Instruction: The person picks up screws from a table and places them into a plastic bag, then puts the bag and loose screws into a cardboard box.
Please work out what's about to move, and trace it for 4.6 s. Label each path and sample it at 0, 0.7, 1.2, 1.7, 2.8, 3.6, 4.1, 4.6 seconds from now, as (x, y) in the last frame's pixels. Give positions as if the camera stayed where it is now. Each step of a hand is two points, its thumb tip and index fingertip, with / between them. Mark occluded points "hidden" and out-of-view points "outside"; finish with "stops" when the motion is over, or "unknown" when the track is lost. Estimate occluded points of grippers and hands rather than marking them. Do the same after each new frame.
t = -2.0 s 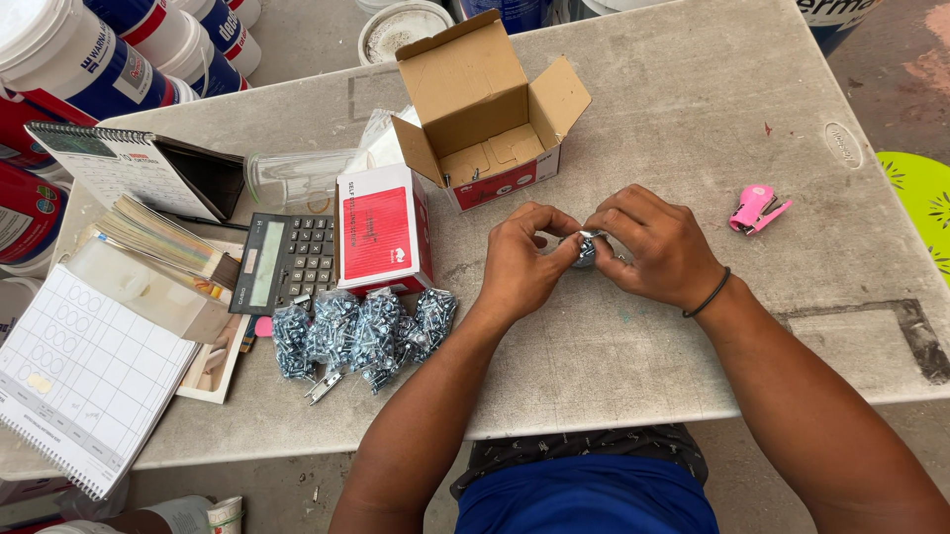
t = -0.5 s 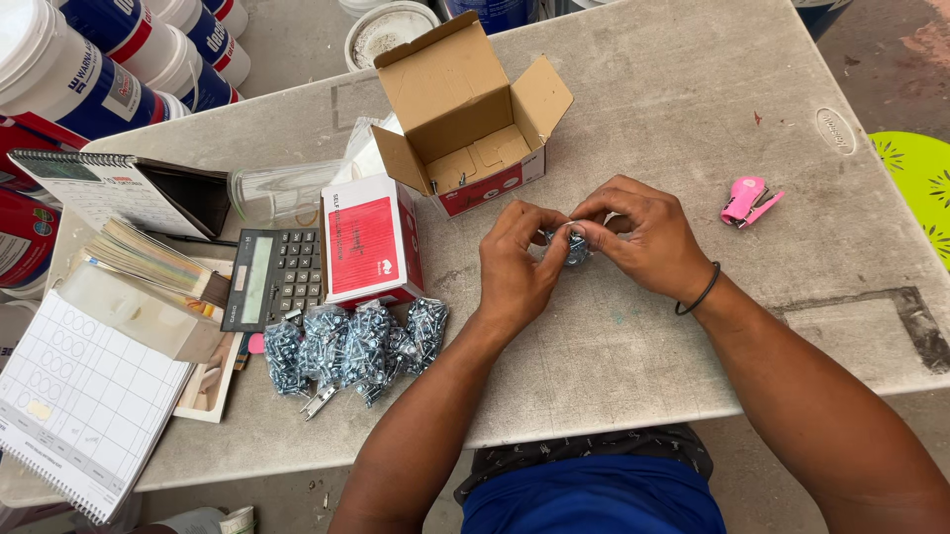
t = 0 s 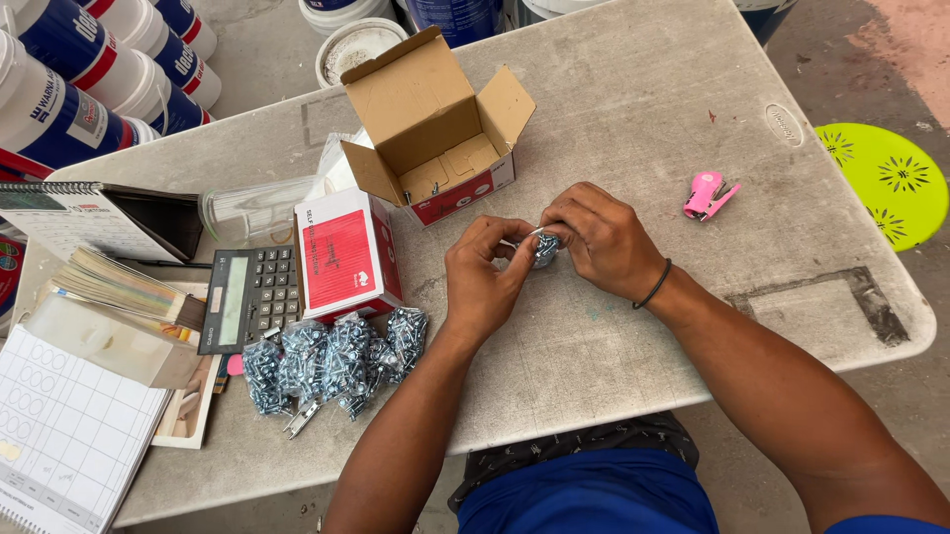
pink mini stapler: (708, 194) (663, 213) (626, 240) (592, 237) (571, 252) (574, 259) (571, 253) (568, 253)
small bag of screws: (545, 248) (550, 263) (554, 266) (554, 267) (526, 268) (527, 273) (524, 274) (539, 272)
left hand: (532, 238)/(531, 229) (538, 246)/(538, 248) (545, 255)/(543, 255) stops
right hand: (543, 222)/(542, 222) (656, 228)/(650, 192) (637, 265)/(629, 219) (610, 244)/(582, 224) (579, 286)/(563, 227) (564, 293)/(559, 239) (563, 282)/(559, 236) (561, 278)/(558, 239)

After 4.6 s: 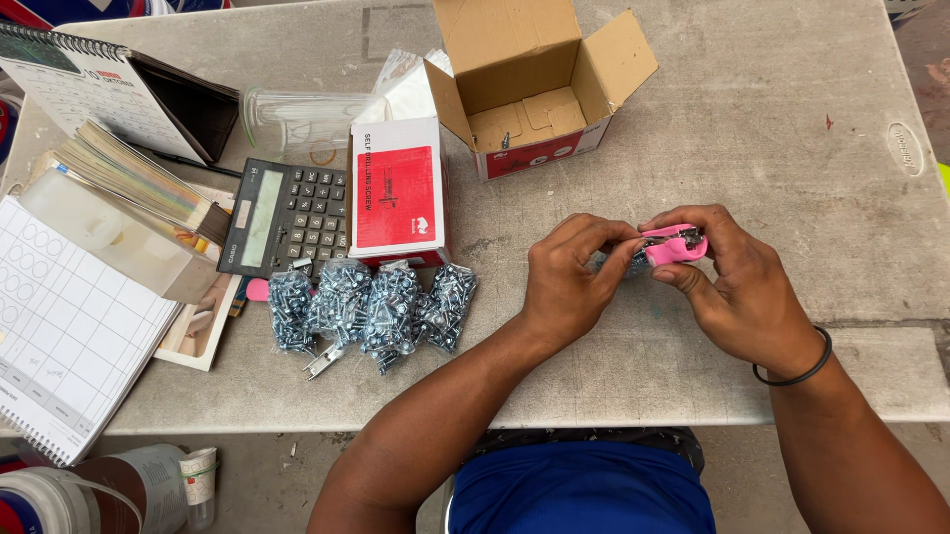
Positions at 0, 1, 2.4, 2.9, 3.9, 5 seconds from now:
left hand: (640, 240)/(635, 236) (628, 228)/(634, 232) (635, 235)/(637, 233) (635, 234)/(638, 233) (631, 243)/(633, 237) (660, 283)/(655, 215)

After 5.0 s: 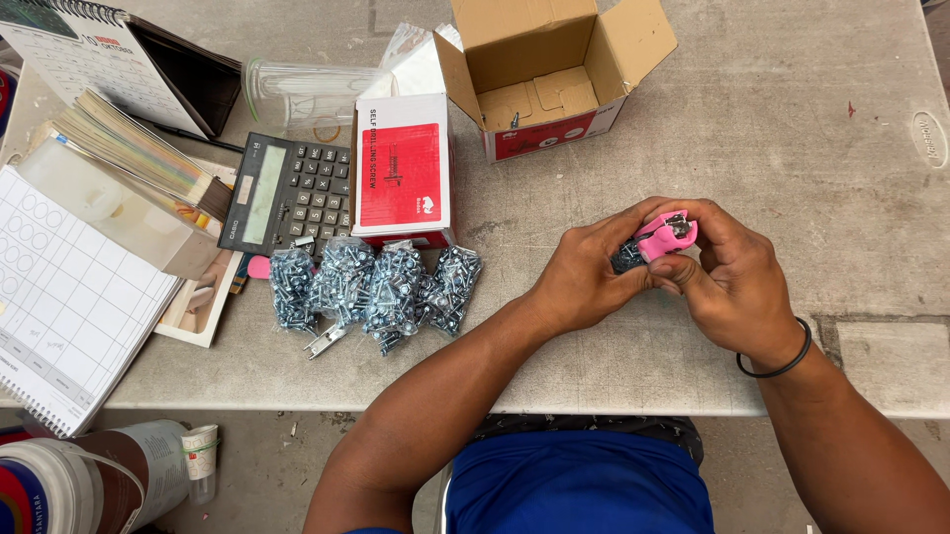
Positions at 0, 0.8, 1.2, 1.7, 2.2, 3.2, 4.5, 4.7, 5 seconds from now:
pink mini stapler: (667, 234) (678, 230) (770, 183) (875, 200) (866, 218) stops
open cardboard box: (542, 90) (542, 90) (542, 90) (542, 90) (542, 90) (614, 141) (667, 196) (662, 195) (663, 186)
small bag of screws: (629, 255) (641, 253) (663, 252) (679, 259) (658, 241) (805, 163) (687, 188) (703, 199) (703, 199)
left hand: (669, 272)/(666, 202) (671, 268)/(663, 184) (660, 248)/(643, 239) (645, 237)/(641, 244) (658, 256)/(628, 214) (625, 212)/(642, 198) (592, 271)/(618, 262) (632, 309)/(630, 255) (645, 270)/(617, 265)
right hand: (656, 260)/(655, 220) (664, 255)/(658, 208) (760, 205)/(768, 158) (842, 218)/(876, 178) (700, 276)/(726, 207) (710, 187)/(741, 130) (684, 167)/(677, 161) (683, 151)/(681, 150) (453, 322)/(422, 290)

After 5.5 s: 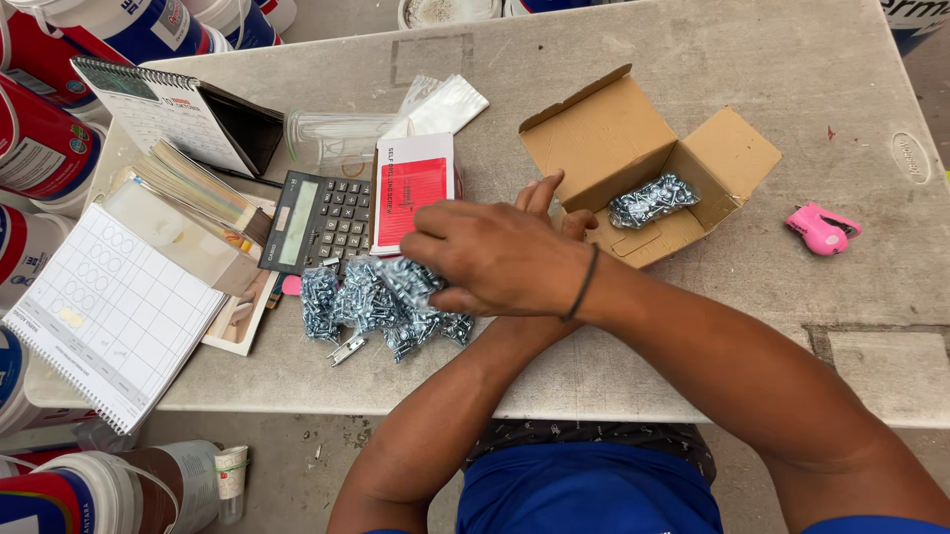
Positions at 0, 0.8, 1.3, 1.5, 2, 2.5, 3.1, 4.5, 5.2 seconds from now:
open cardboard box: (650, 200) (645, 214) (630, 213) (644, 201) (643, 207) (638, 232) (635, 236) stops
small bag of screws: (411, 282) (656, 228) (670, 235) (670, 235) (670, 235) (670, 235) (670, 235) (670, 235) hidden
small bag of screws: hidden (423, 297) (423, 297) (423, 297) (455, 277) (504, 247) (592, 245) (599, 238) (599, 238)
small bag of screws: (364, 294) (364, 294) (364, 294) (364, 294) (364, 294) (364, 294) (364, 294) (351, 277) (614, 271)
left hand: (596, 232)/(570, 215) (608, 285)/(578, 223) (608, 286)/(574, 220) (600, 251)/(577, 223) (601, 285)/(571, 220) (549, 294)/(539, 248) (576, 304)/(568, 212) stops
right hand: (441, 300)/(428, 260) (668, 256)/(660, 225) (637, 218)/(637, 197) (478, 293)/(477, 266) (415, 332)/(411, 278) (518, 261)/(483, 218) (604, 265)/(601, 236) (367, 327)/(348, 287) (619, 286)/(593, 258)

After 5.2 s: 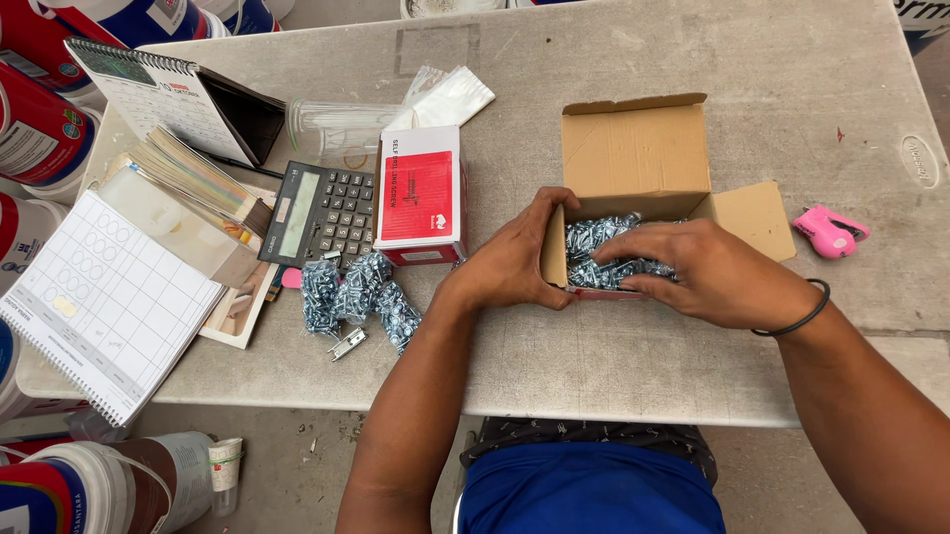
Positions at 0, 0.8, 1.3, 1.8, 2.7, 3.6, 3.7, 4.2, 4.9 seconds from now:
open cardboard box: (638, 242) (643, 235) (640, 234) (628, 235) (644, 231) (637, 219) (631, 236) (638, 232) (642, 233)
small bag of screws: (459, 294) (459, 294) (446, 320) (621, 246) (685, 214) (685, 214) (685, 214) (685, 214) hidden
small bag of screws: (398, 316) (398, 316) (398, 316) (398, 316) (398, 316) (533, 274) (642, 265) (664, 252) (678, 255)
small bag of screws: (362, 286) (362, 286) (362, 286) (362, 286) (362, 286) (362, 286) (362, 286) (362, 286) (356, 314)
left hand: (576, 300)/(576, 210) (587, 238)/(592, 197) (595, 270)/(597, 222) (613, 303)/(606, 243) (615, 302)/(612, 220) (577, 259)/(569, 225) (610, 302)/(613, 222) (609, 304)/(615, 219) (605, 295)/(580, 176)
right hand: (622, 287)/(596, 259) (493, 286)/(504, 269) (442, 293)/(446, 298) (648, 256)/(604, 202) (508, 264)/(510, 228) (546, 291)/(505, 230) (669, 275)/(630, 232) (703, 266)/(698, 252) (368, 302)/(351, 288)

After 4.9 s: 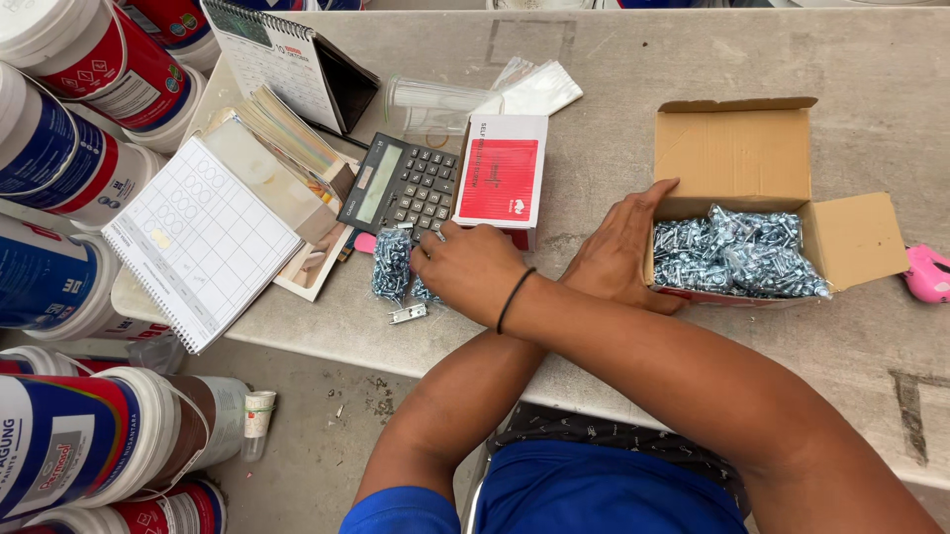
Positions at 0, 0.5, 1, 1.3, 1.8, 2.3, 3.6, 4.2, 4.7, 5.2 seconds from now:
open cardboard box: (732, 242) (730, 241) (733, 244) (733, 242) (731, 240) (737, 242) (734, 241) (747, 235) (753, 247) (739, 241)
small bag of screws: (426, 282) (440, 290) (709, 229) (687, 232) (697, 226) (683, 224) stops
small bag of screws: (392, 263) (392, 263) (392, 263) (392, 263) (392, 263) (392, 263) (734, 267) (732, 255) (716, 262) (729, 261)
left hand: (680, 300)/(675, 176) (682, 305)/(675, 179) (687, 304)/(664, 173) (691, 309)/(663, 171) (688, 307)/(670, 173) (682, 307)/(664, 169) (703, 302)/(673, 161) (706, 305)/(676, 159) (637, 307)/(587, 204) (702, 304)/(675, 183)
right hand: (439, 272)/(425, 256) (435, 262)/(427, 258) (722, 253)/(737, 205) (722, 246)/(729, 215) (705, 230)/(724, 203) (629, 227)/(654, 175) (720, 278)/(740, 222) (722, 278)/(732, 258) (744, 263)/(745, 252) (760, 342)/(833, 242)

